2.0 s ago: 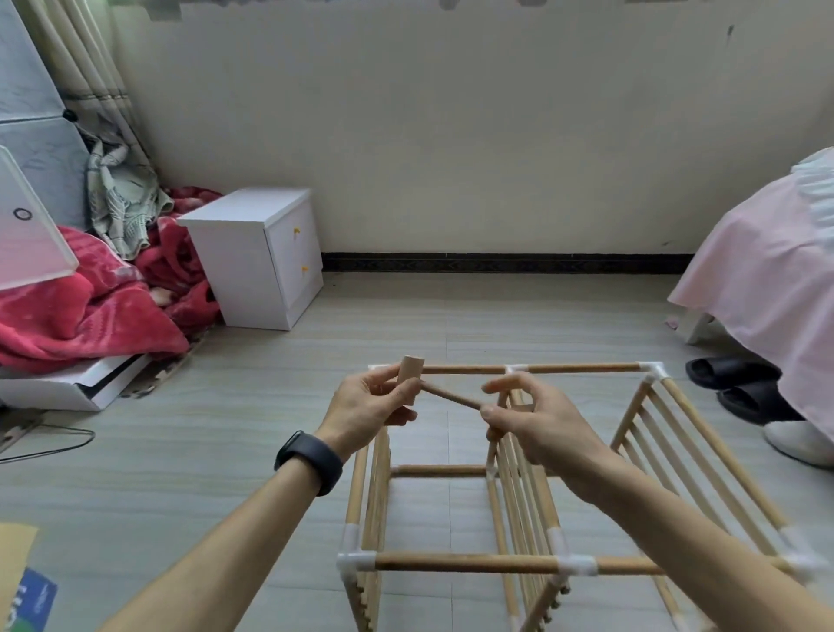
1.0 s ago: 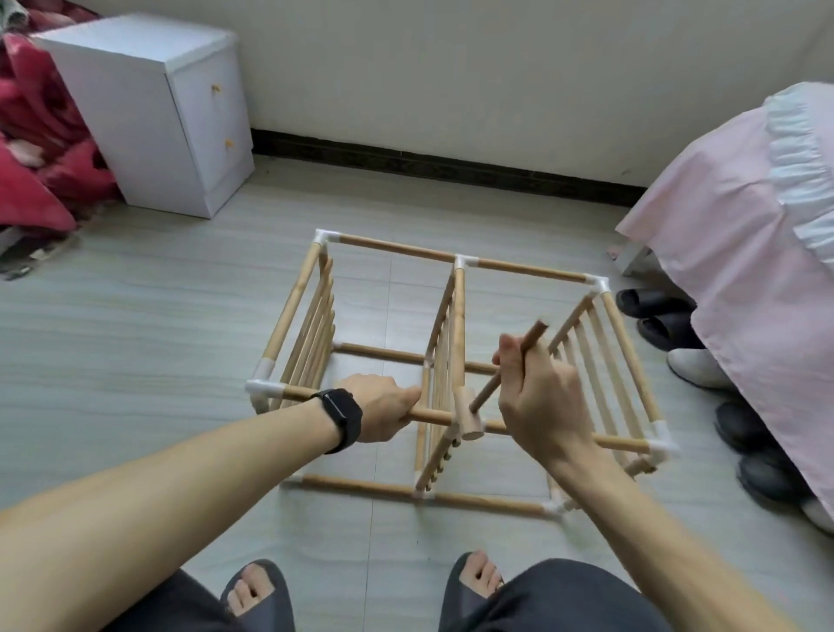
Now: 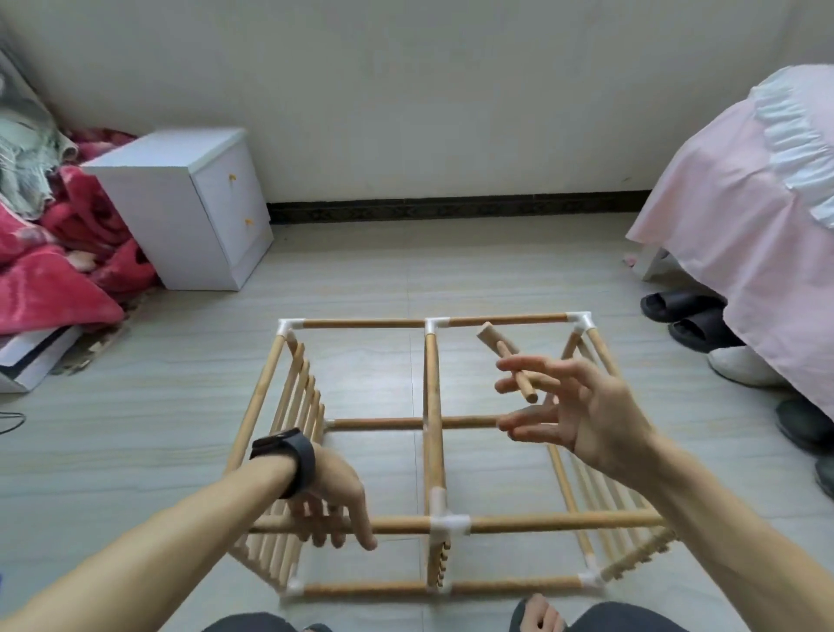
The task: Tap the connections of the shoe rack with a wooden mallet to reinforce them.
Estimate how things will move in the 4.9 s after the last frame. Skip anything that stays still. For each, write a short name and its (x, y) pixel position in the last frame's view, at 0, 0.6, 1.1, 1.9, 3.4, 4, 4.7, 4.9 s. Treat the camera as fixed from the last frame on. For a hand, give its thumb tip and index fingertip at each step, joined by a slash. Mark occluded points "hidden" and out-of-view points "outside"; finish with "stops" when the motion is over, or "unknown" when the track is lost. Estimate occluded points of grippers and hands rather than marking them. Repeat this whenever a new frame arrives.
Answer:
small wooden mallet: (509, 361) (464, 319) (448, 291) (474, 320) (549, 412) (556, 396) (509, 254) (492, 282)
wooden slatted shoe rack: (437, 450) (428, 441) (425, 438) (405, 423) (331, 400) (329, 410) (319, 413) (315, 412)
left hand: (377, 545)/(366, 533) (432, 380)/(421, 385) (425, 391)/(421, 386) (403, 379)/(400, 372) (473, 393)/(464, 427) (468, 453)/(460, 471) (484, 404)/(483, 392) (483, 407)/(482, 392)
right hand: (536, 367)/(496, 370) (489, 339)/(487, 357) (466, 328)/(470, 342) (502, 343)/(499, 363) (595, 454)/(586, 474) (591, 428)/(576, 420) (529, 220)/(522, 232) (490, 250)/(495, 260)

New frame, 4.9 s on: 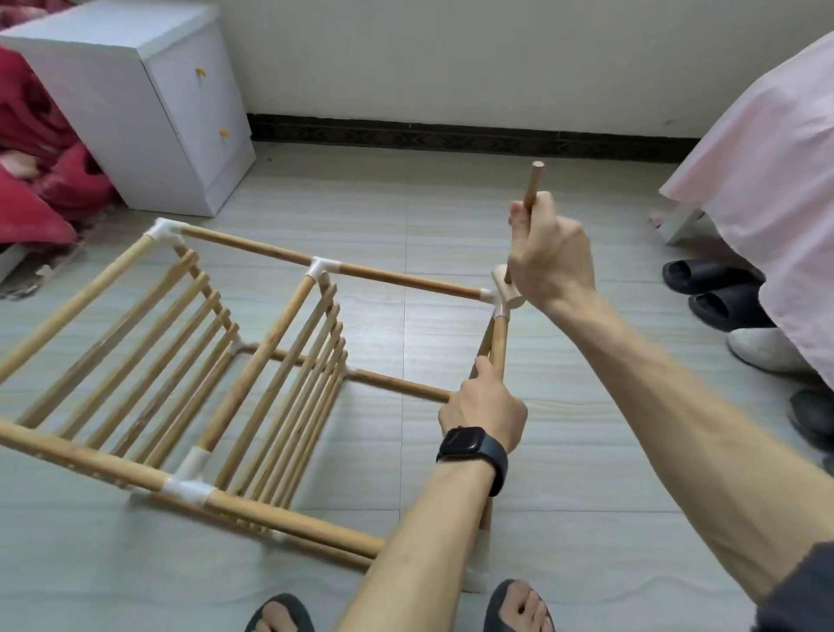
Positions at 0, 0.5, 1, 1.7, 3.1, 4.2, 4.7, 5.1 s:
small wooden mallet: (520, 241) (512, 256) (639, 383) (472, 374) (195, 366) (502, 382) (709, 346) (734, 284)
wooden slatted shoe rack: (280, 391) (281, 395) (319, 377) (334, 388) (403, 356) (415, 358) (429, 346) (442, 342)
left hand: (488, 392)/(488, 374) (486, 396)/(487, 378) (535, 307)/(516, 311) (240, 427)/(232, 436) (210, 416)/(219, 428) (408, 420)/(419, 349) (501, 391)/(457, 394) (504, 369)/(459, 376)
right hand: (524, 197)/(526, 211) (510, 226)/(515, 238) (632, 389)/(626, 390) (454, 404)/(454, 399) (248, 410)/(277, 425) (528, 437)/(528, 464) (694, 375)/(662, 380) (711, 313)/(679, 325)

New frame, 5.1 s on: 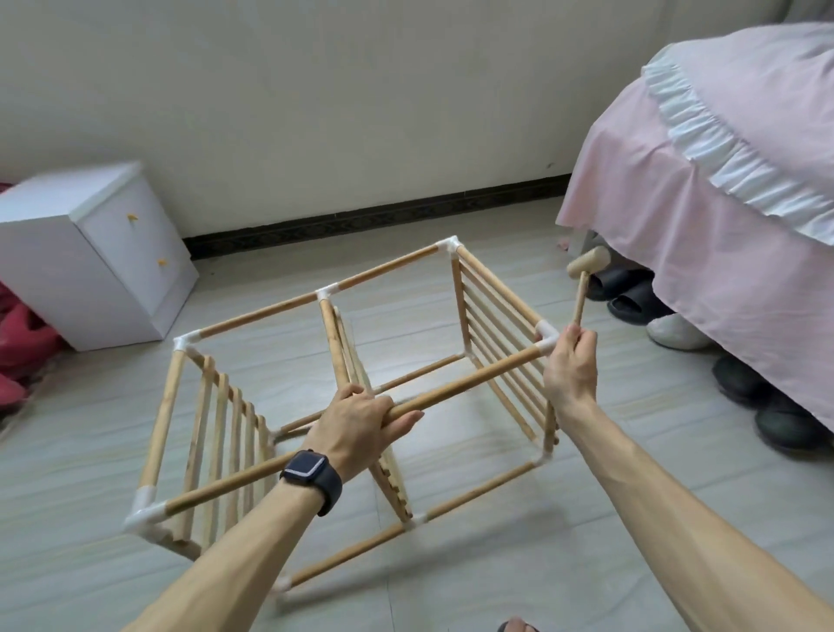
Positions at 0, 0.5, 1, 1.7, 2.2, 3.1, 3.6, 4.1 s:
small wooden mallet: (581, 295) (313, 112) (242, 196) (159, 352) (189, 404) (148, 318) (136, 361) (405, 325)
wooden slatted shoe rack: (365, 404) (331, 379) (247, 418) (289, 417) (288, 420) (284, 417) (278, 418) (223, 448)
left hand: (417, 413)/(388, 429) (340, 315)/(338, 355) (132, 359)/(187, 367) (221, 427)/(225, 431) (224, 433)/(230, 447) (205, 429)/(215, 443) (182, 434)/(193, 451) (222, 412)/(184, 312)
right hand: (573, 321)/(557, 336) (369, 179)/(369, 200) (301, 245)/(306, 269) (236, 382)/(250, 412) (251, 411)/(280, 425) (216, 389)/(237, 418) (215, 396)/(217, 426) (471, 363)/(461, 398)

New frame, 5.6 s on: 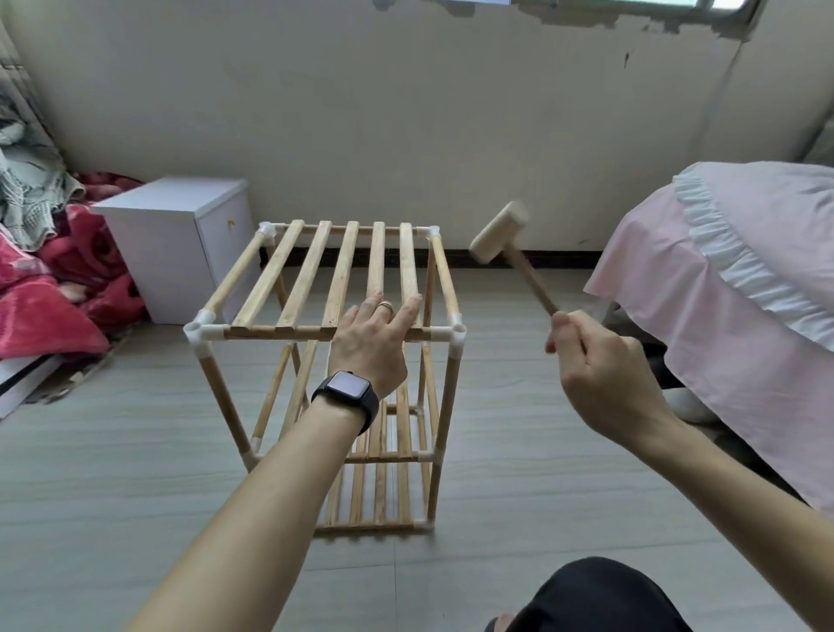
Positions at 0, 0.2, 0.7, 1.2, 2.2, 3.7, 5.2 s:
small wooden mallet: (524, 268) (517, 278) (518, 291) (476, 273) (446, 276) (498, 316) (498, 303)
wooden slatted shoe rack: (358, 384) (357, 386) (353, 384) (341, 402) (334, 385) (352, 388) (352, 389)
left hand: (392, 334)/(412, 286) (394, 339)/(411, 286) (399, 344)/(414, 289) (407, 339)/(395, 328) (391, 313)/(377, 278) (412, 323)/(399, 328) (412, 327)/(400, 331)
right hand: (552, 319)/(549, 358) (549, 324)/(546, 362) (547, 332)/(545, 378) (494, 303)/(478, 340) (476, 301)/(464, 334) (539, 325)/(546, 364) (537, 320)/(530, 339)

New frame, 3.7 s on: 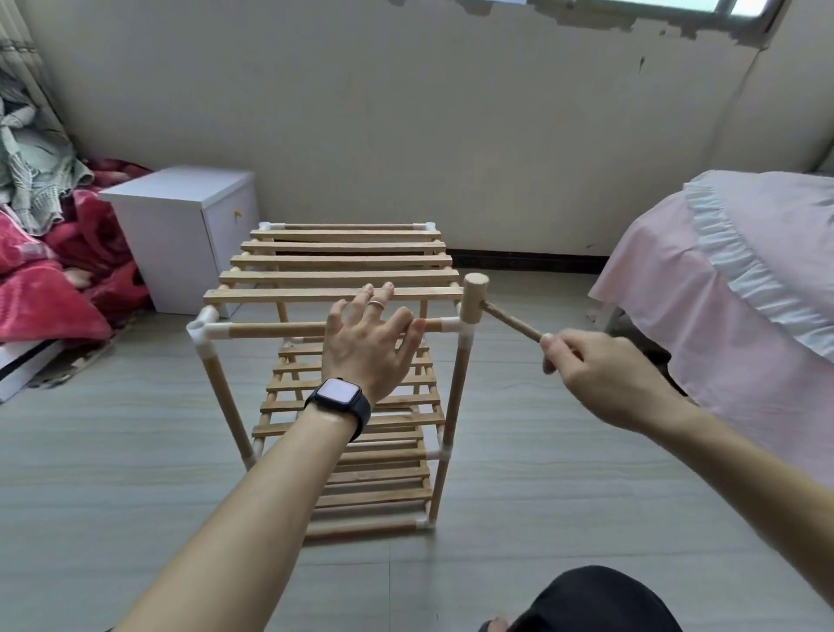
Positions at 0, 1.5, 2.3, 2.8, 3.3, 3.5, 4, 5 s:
small wooden mallet: (506, 318) (506, 305) (487, 277) (463, 269) (479, 279) (512, 278) (525, 377) (498, 332)
wooden slatted shoe rack: (354, 384) (355, 385) (346, 381) (342, 377) (338, 377) (338, 381) (347, 394) (352, 390)
left hand: (418, 322)/(405, 326) (418, 326)/(406, 329) (415, 323)/(402, 330) (417, 329)/(399, 332) (417, 330)/(398, 332) (416, 329)/(399, 332) (417, 332)/(399, 336) (418, 327)/(401, 343)
right hand: (548, 329)/(552, 369) (546, 324)/(537, 343) (500, 164)/(511, 209) (454, 166)/(470, 198) (500, 181)/(507, 218) (536, 173)/(528, 232) (554, 331)/(520, 370) (537, 347)/(522, 344)

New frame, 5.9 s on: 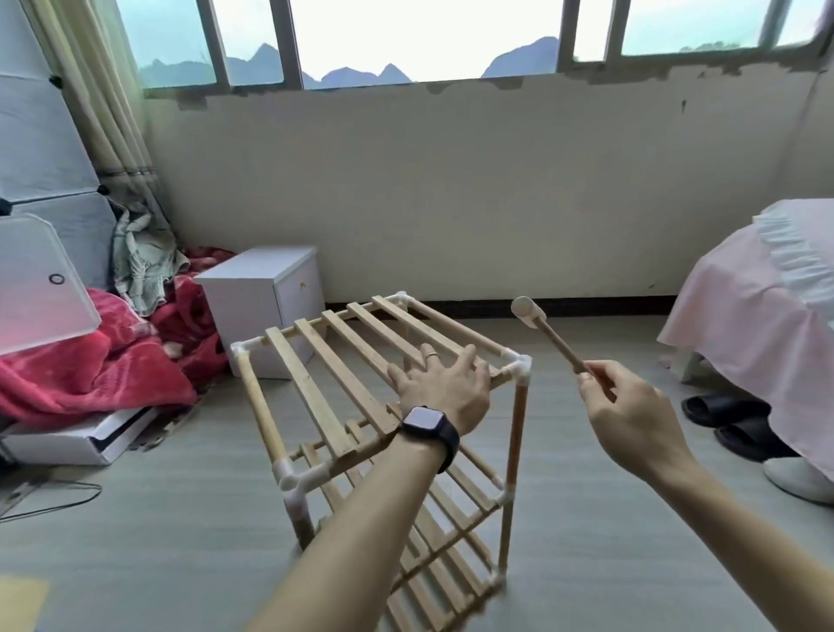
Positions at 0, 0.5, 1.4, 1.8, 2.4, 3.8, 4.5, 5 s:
small wooden mallet: (555, 340) (569, 348) (553, 375) (590, 319) (598, 360) (602, 366) (667, 609) outside
wooden slatted shoe rack: (397, 469) (393, 475) (391, 478) (393, 480) (419, 486) (446, 456) (425, 437) (425, 437)
left hand: (484, 363)/(474, 346) (485, 381)/(484, 367) (480, 389)/(483, 369) (480, 391)/(483, 368) (501, 421)/(504, 388) (454, 370)/(442, 372) (532, 524)/(523, 463) (516, 544)/(499, 485)
right hand: (582, 371)/(571, 375) (606, 364)/(598, 375) (590, 385)/(583, 393) (608, 373)/(597, 376) (629, 397)/(614, 405) (623, 281)/(614, 325) outside outside

